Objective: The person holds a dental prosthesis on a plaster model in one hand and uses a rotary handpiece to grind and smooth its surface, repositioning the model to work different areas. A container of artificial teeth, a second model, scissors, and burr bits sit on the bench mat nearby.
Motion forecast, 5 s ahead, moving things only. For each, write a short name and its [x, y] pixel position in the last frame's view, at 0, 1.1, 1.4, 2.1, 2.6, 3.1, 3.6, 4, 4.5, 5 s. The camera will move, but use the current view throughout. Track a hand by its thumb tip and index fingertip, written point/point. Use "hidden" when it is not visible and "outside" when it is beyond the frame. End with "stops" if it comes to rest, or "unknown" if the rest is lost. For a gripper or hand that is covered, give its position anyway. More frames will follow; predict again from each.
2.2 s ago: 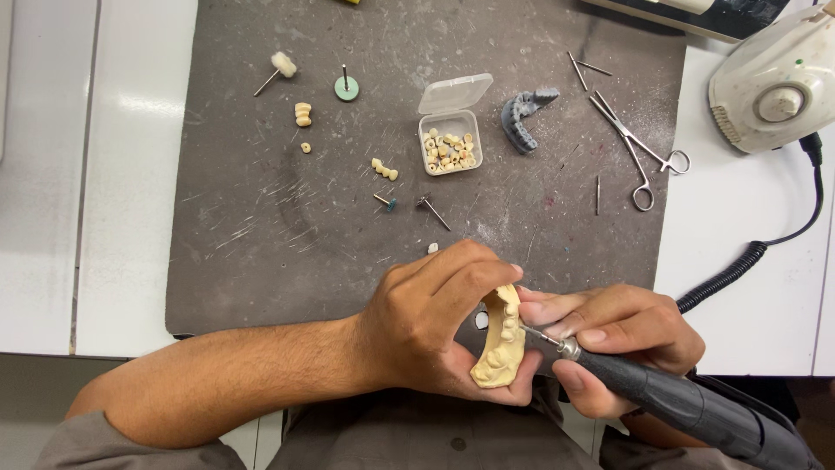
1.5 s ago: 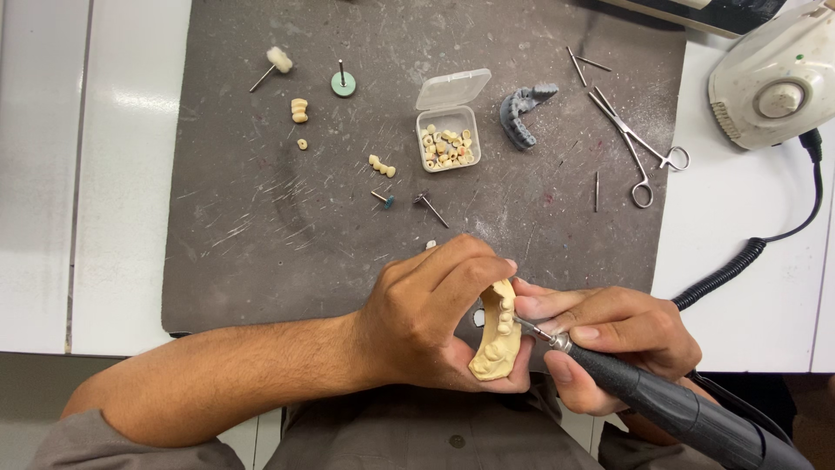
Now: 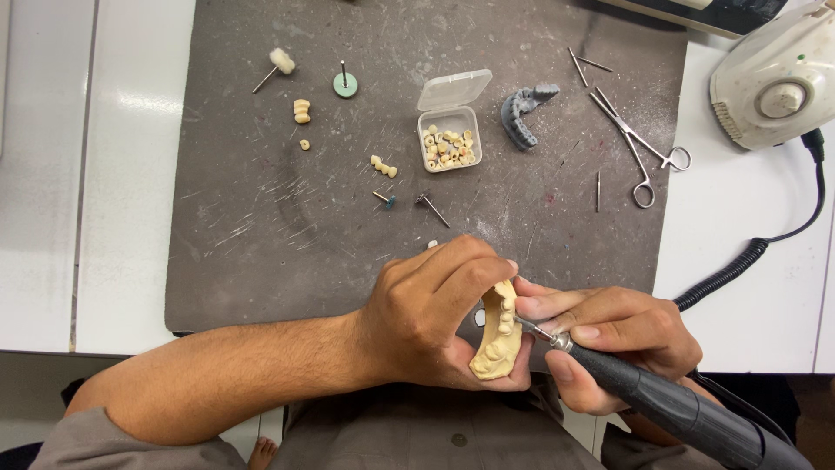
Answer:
right hand: [555, 352]/[588, 325] [555, 350]/[586, 323] [551, 349]/[582, 323] [587, 353]/[622, 325] [556, 358]/[588, 328] [553, 350]/[588, 324] stops

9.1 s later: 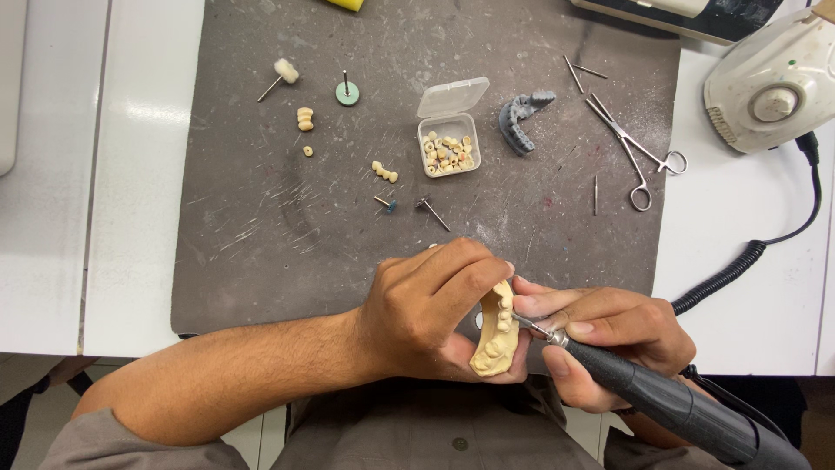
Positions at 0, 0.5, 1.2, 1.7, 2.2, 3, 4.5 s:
yellow plaster dental model: [497, 332] [497, 331] [497, 333] [498, 358] [490, 371] [475, 367] [475, 367]
black rotary handpiece: [659, 393] [658, 396] [660, 397] [677, 405] [665, 420] [654, 418] [653, 417]
left hand: [527, 333]/[504, 275] [526, 335]/[504, 274] [523, 335]/[504, 277] [521, 361]/[513, 298] [512, 376]/[512, 314] [486, 376]/[500, 319] [486, 378]/[502, 320]
right hand: [552, 350]/[585, 323] [552, 352]/[588, 328] [554, 353]/[584, 328] [568, 368]/[594, 340] [562, 386]/[593, 358] [539, 383]/[578, 353] [543, 384]/[577, 355]

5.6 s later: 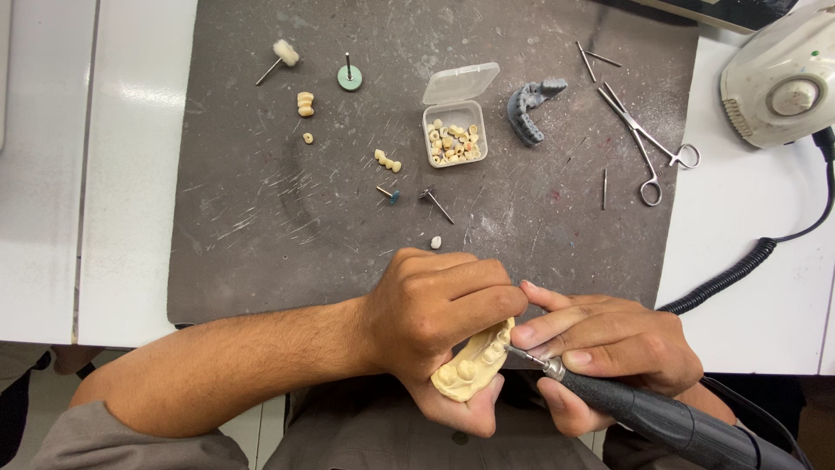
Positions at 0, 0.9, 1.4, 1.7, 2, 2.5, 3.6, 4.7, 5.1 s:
yellow plaster dental model: [476, 363] [492, 273] [483, 243] [490, 256] [492, 268] [492, 273] [495, 273] [496, 285] [496, 286]
black rotary handpiece: [658, 416] [666, 338] [670, 299] [659, 333] [668, 363] [663, 361] [662, 364] [671, 365] [671, 367]
left hand: [486, 373]/[504, 315] [526, 302]/[507, 228] [498, 272]/[505, 196] [511, 288]/[516, 212] [501, 290]/[534, 194] [504, 292]/[534, 207] [516, 277]/[497, 222] [513, 290]/[508, 236] [511, 290]/[507, 237]
right hand: [543, 377]/[579, 349] [814, 136]/[804, 127] [542, 263]/[559, 237] [541, 283]/[568, 254] [544, 298]/[579, 272] [539, 295]/[570, 270] [539, 299]/[570, 274] [541, 308]/[570, 282] [542, 310]/[572, 283]

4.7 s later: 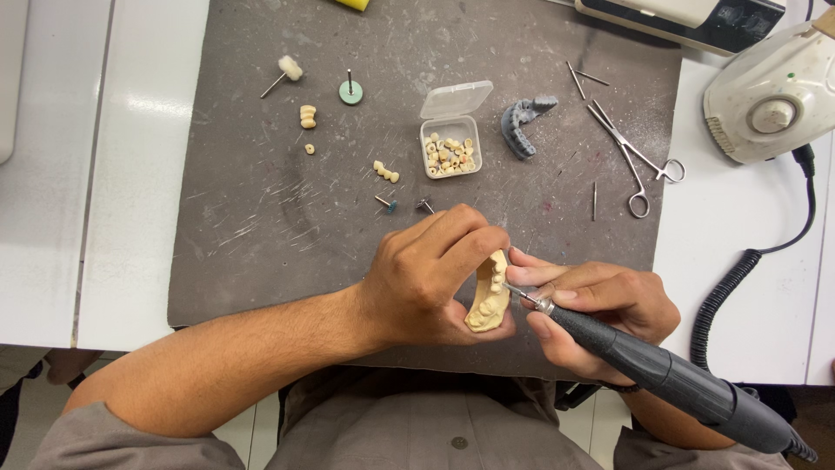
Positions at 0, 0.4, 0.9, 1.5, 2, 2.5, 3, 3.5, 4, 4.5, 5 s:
right hand: [534, 316]/[562, 290] [535, 317]/[563, 291] [535, 320]/[564, 294] [534, 315]/[565, 291] [533, 318]/[563, 293] [544, 326]/[576, 298] [536, 325]/[571, 299] stops

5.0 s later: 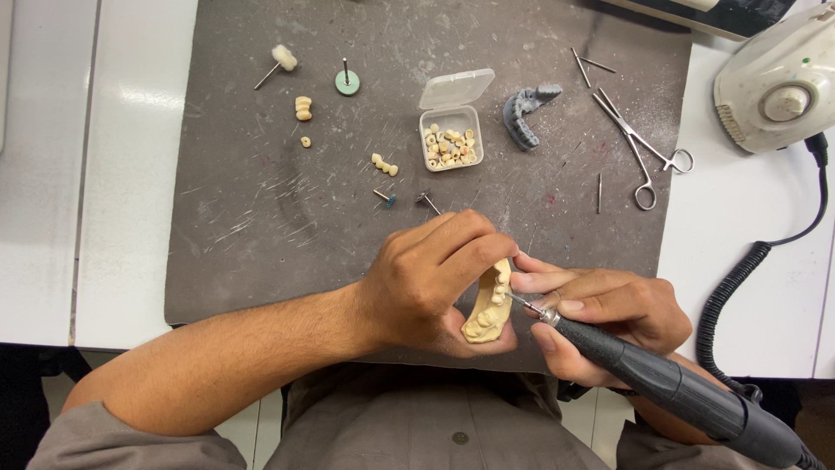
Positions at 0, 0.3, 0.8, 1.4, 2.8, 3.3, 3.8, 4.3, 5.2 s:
left hand: [511, 310]/[507, 251] [511, 309]/[507, 253] [506, 305]/[506, 254] [507, 305]/[509, 254] [510, 298]/[503, 240] stops

